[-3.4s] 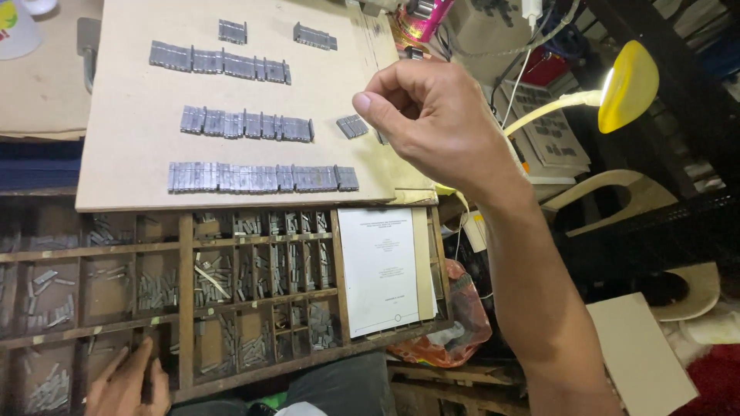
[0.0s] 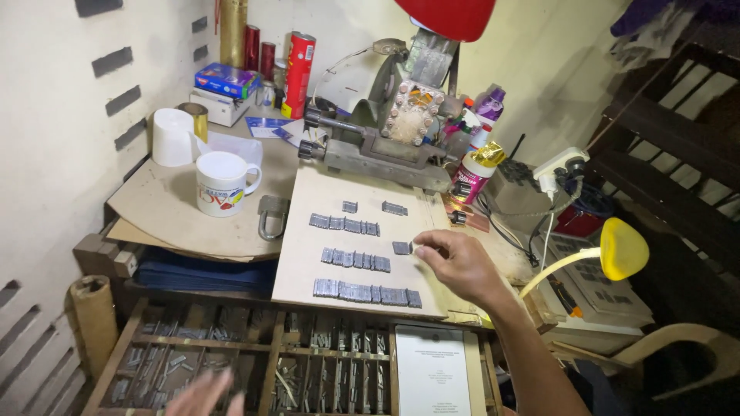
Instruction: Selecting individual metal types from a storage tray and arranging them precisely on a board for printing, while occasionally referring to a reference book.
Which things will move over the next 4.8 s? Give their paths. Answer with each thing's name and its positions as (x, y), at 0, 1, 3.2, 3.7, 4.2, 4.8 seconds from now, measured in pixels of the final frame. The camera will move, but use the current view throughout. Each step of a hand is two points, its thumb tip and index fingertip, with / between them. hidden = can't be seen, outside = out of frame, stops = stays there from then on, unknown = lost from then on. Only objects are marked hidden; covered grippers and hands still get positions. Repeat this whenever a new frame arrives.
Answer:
medium-length row of metal type: (356, 260) (367, 271) (372, 277) stops
left hand: (246, 400)/(233, 366) (343, 266)/(327, 285) unknown
right hand: (416, 251)/(411, 249) (400, 275)/(389, 275) (398, 241)/(413, 239) (382, 253)/(392, 247) (470, 268)/(506, 304) outside/(384, 403)

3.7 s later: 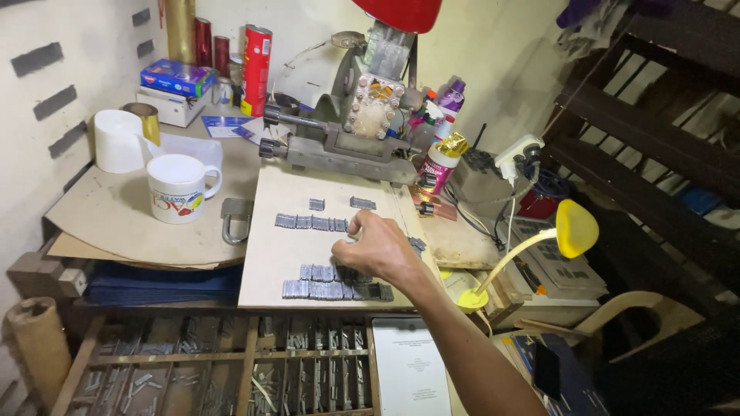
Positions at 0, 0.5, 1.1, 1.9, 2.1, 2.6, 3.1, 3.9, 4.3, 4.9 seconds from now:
right hand: (342, 250)/(352, 243) (427, 258)/(462, 290) (361, 412)/(359, 396) (357, 408)/(352, 414) outside outside (283, 390)/(283, 375) (295, 386)/(288, 391) (295, 386)/(288, 382) (293, 386)/(289, 377)

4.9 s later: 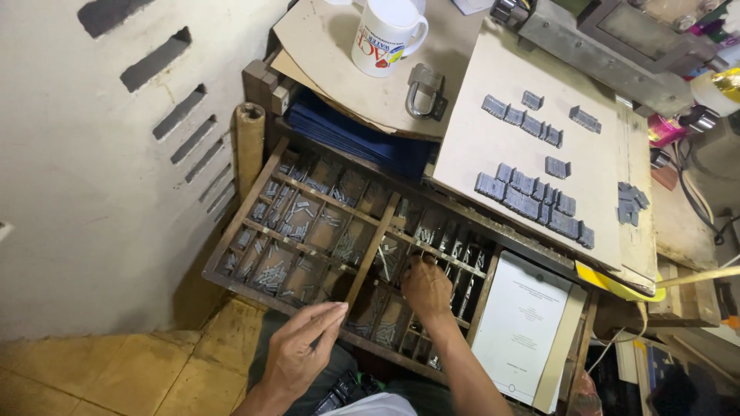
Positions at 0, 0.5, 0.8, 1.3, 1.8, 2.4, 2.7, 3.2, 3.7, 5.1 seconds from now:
small bunch of metal type pieces: hidden hidden hidden (383, 321) (315, 320) (218, 319) (225, 319) (302, 323) hidden (400, 340)
left hand: (339, 325)/(344, 303) (344, 330)/(349, 309) (367, 336)/(374, 311) (369, 346)/(375, 318) (248, 341)/(255, 321) (222, 327)/(209, 310) (227, 328)/(222, 315) (294, 338)/(283, 317) (312, 348)/(331, 331) (399, 348)/(399, 315)
right hand: (414, 270)/(412, 260) (416, 276)/(414, 279) (434, 315)/(430, 315) (389, 325)/(382, 326) (265, 291)/(263, 284) (248, 279)/(237, 282) (273, 288)/(277, 297) (325, 315)/(327, 308) (363, 334)/(358, 325) (444, 337)/(438, 325)

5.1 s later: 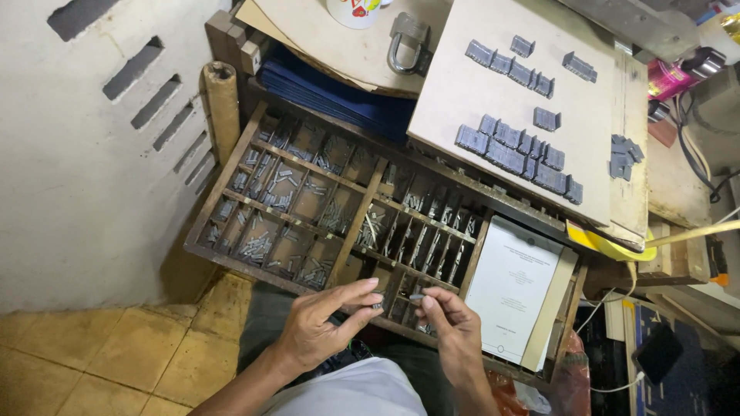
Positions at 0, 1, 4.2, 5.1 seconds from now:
small bunch of metal type pieces: (377, 305) (398, 325) hidden (548, 129)
left hand: (377, 313)/(375, 280) (397, 332)/(399, 301) (343, 285)/(343, 254) (278, 107)/(306, 76)
right hand: (426, 302)/(421, 291) (402, 326)/(396, 321) (532, 112)/(551, 137) (450, 304)/(447, 299)

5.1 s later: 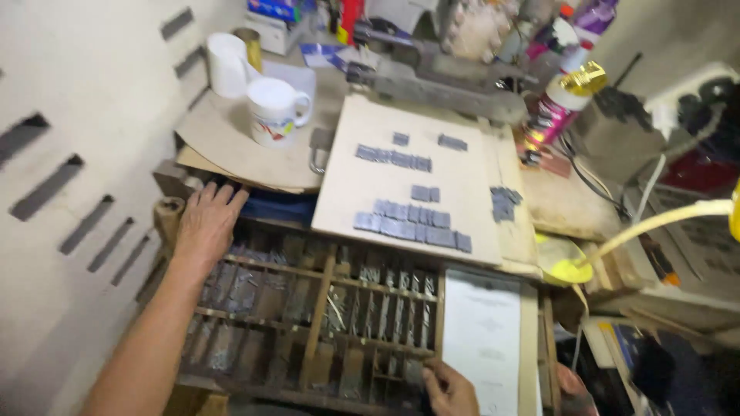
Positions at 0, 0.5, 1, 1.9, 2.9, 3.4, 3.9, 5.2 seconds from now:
stack of navy blue book covers: (272, 208) (272, 208) (271, 209) (271, 212) (291, 350) (280, 384) (224, 399) (224, 393)
left hand: (224, 220)/(244, 191) (220, 231)/(234, 196) (216, 217)/(232, 193) (215, 217)/(214, 197) outside/(241, 400) outside/(231, 412) outside outside
right hand: (423, 368)/(422, 364) (337, 217)/(341, 238) (324, 210)/(341, 204) (340, 213)/(347, 211) (376, 390)/(383, 356) outside/(340, 415) (357, 402)/(358, 381) (349, 399)/(342, 379)

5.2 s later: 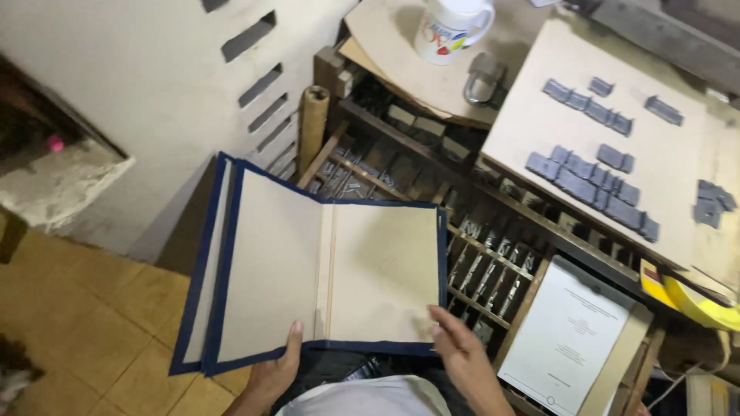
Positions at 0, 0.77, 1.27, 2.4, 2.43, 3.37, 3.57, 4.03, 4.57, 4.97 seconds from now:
stack of navy blue book covers: (330, 277) (376, 282) (354, 275) (351, 279) (351, 280) (334, 279) (354, 278) (347, 281) (339, 275) (342, 274)
left hand: (298, 326)/(286, 315) (322, 357)/(311, 291) (309, 354)/(303, 334) (352, 395)/(352, 370) (352, 395)/(352, 370) (314, 344)/(313, 346) (341, 367)/(304, 360) (336, 377)/(320, 350) (310, 334)/(307, 342) (310, 328)/(301, 352)
right hand: (430, 329)/(425, 310) (431, 336)/(416, 321) (337, 384)/(319, 340) (278, 318)/(300, 258) (284, 320)/(300, 258) (408, 317)/(414, 284) (369, 349)/(351, 319) (397, 333)/(418, 303) (436, 327)/(441, 311) (440, 322)/(448, 304)

